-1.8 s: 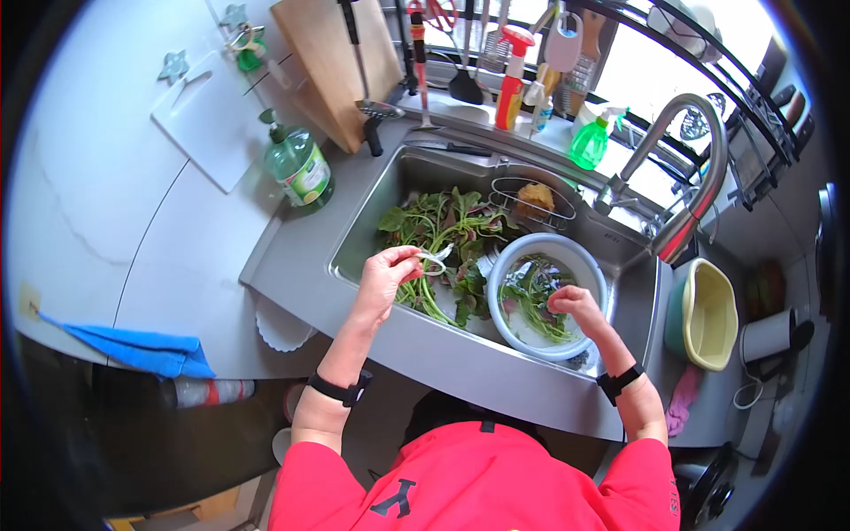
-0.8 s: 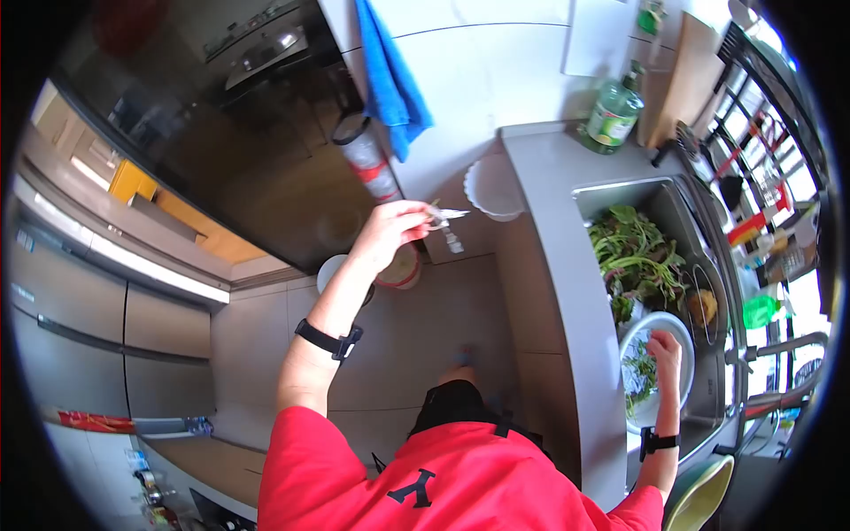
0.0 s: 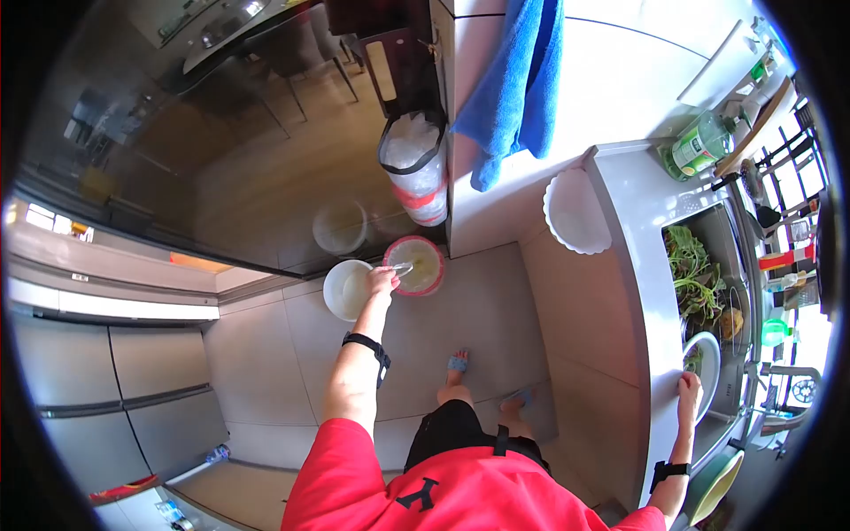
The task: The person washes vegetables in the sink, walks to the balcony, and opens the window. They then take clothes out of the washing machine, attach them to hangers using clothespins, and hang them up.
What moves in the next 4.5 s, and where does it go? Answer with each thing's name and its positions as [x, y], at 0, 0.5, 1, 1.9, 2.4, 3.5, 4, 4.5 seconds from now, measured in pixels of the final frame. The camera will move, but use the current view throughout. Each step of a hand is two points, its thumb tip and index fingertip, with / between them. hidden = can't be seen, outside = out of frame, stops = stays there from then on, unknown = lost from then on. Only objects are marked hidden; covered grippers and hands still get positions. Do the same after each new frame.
left hand: [393, 269]/[392, 266] [396, 254]/[406, 258] [624, 272]/[628, 277] [704, 387]/[710, 380] [677, 389]/[692, 376] [748, 366]/[750, 373] [747, 375]/[744, 382] [743, 372]/[743, 376]
right hand: [684, 382]/[684, 376] [678, 390]/[684, 376] [697, 408]/[704, 397] [696, 409]/[696, 404] [684, 397]/[690, 393] [760, 385]/[758, 385] [766, 388]/[767, 385] [760, 382]/[754, 381]

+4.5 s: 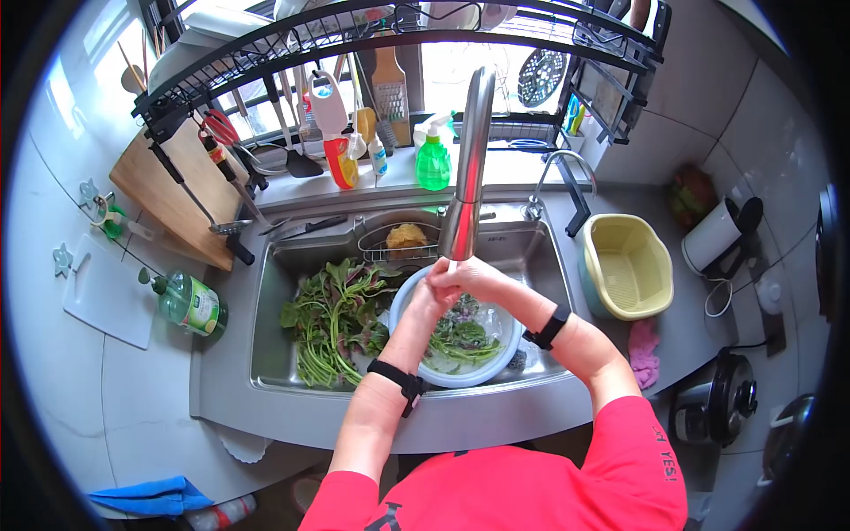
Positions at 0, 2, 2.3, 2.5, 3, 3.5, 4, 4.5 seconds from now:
left hand: [444, 263]/[450, 261] [403, 292]/[405, 282] [399, 327]/[401, 310] [404, 309]/[406, 286] [438, 328]/[443, 314] [477, 298]/[477, 288] [467, 317]/[460, 307] [477, 317]/[471, 307]
right hand: [434, 278]/[435, 282] [441, 308]/[436, 301] [458, 313]/[458, 305] [459, 305]/[458, 300] [490, 335]/[489, 333] [720, 325]/[721, 320] [743, 295]/[747, 290] [741, 299]/[747, 292]

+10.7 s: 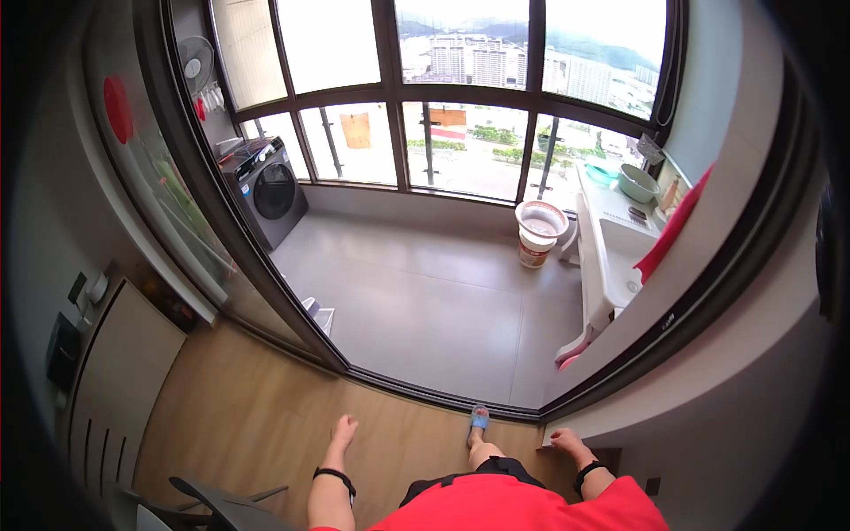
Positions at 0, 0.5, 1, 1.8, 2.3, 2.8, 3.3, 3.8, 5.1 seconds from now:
left hand: [357, 424]/[353, 419] [352, 382]/[350, 389] [327, 315]/[326, 321] [293, 240]/[294, 243] [278, 198]/[276, 202] [300, 196]/[300, 201] [289, 195]/[286, 201] [293, 194]/[291, 201] [297, 194]/[295, 200]
right hand: [550, 440]/[551, 436] [493, 266]/[496, 271] [491, 239]/[490, 239] [349, 159]/[351, 159] [304, 157]/[306, 158] [282, 143]/[287, 146] stops

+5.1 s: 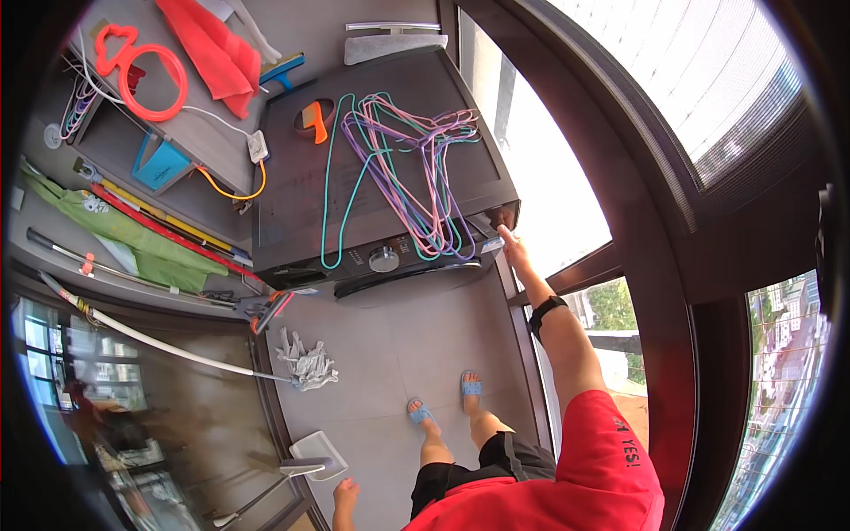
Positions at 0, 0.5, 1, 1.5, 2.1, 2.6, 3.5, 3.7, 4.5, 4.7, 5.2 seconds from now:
left hand: [357, 485]/[351, 478] [358, 485]/[352, 478] [359, 486]/[353, 477] [364, 488]/[358, 480] [372, 498]/[366, 491] [366, 488]/[359, 481] [348, 426]/[324, 408] [336, 458]/[314, 448] outside outside outside
right hand: [500, 227]/[508, 251] [499, 226]/[509, 251] [494, 241]/[498, 262] [444, 276]/[453, 262] [443, 271]/[452, 260] [452, 278]/[454, 257] [372, 425]/[344, 412] [359, 460]/[335, 449] outside outside outside

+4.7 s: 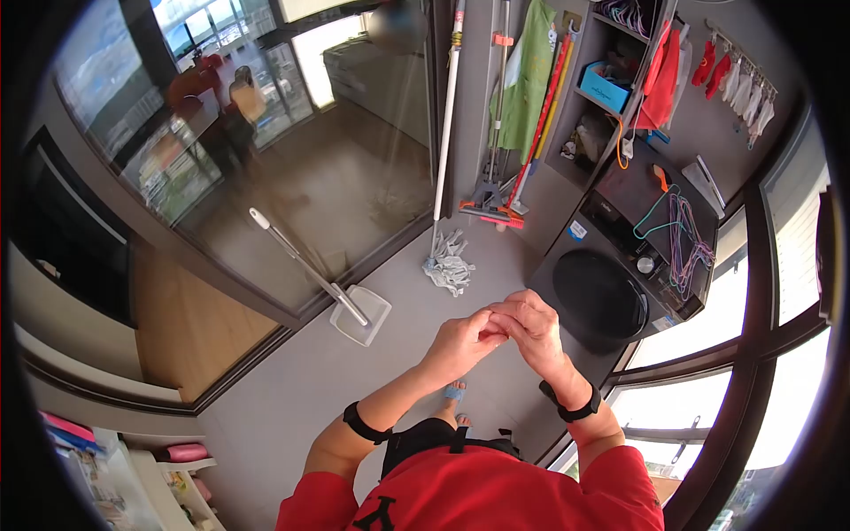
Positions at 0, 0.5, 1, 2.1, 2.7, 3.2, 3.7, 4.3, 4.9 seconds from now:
left hand: [501, 336]/[496, 317] [243, 423]/[245, 396] [147, 455]/[149, 445] [105, 442]/[109, 439] [93, 410]/[99, 410] [101, 445]/[108, 449] unknown
right hand: [498, 318]/[497, 308] [250, 423]/[246, 418] [147, 456]/[138, 454] [101, 436]/[99, 438] [93, 405]/[92, 404] [103, 441]/[102, 442] unknown

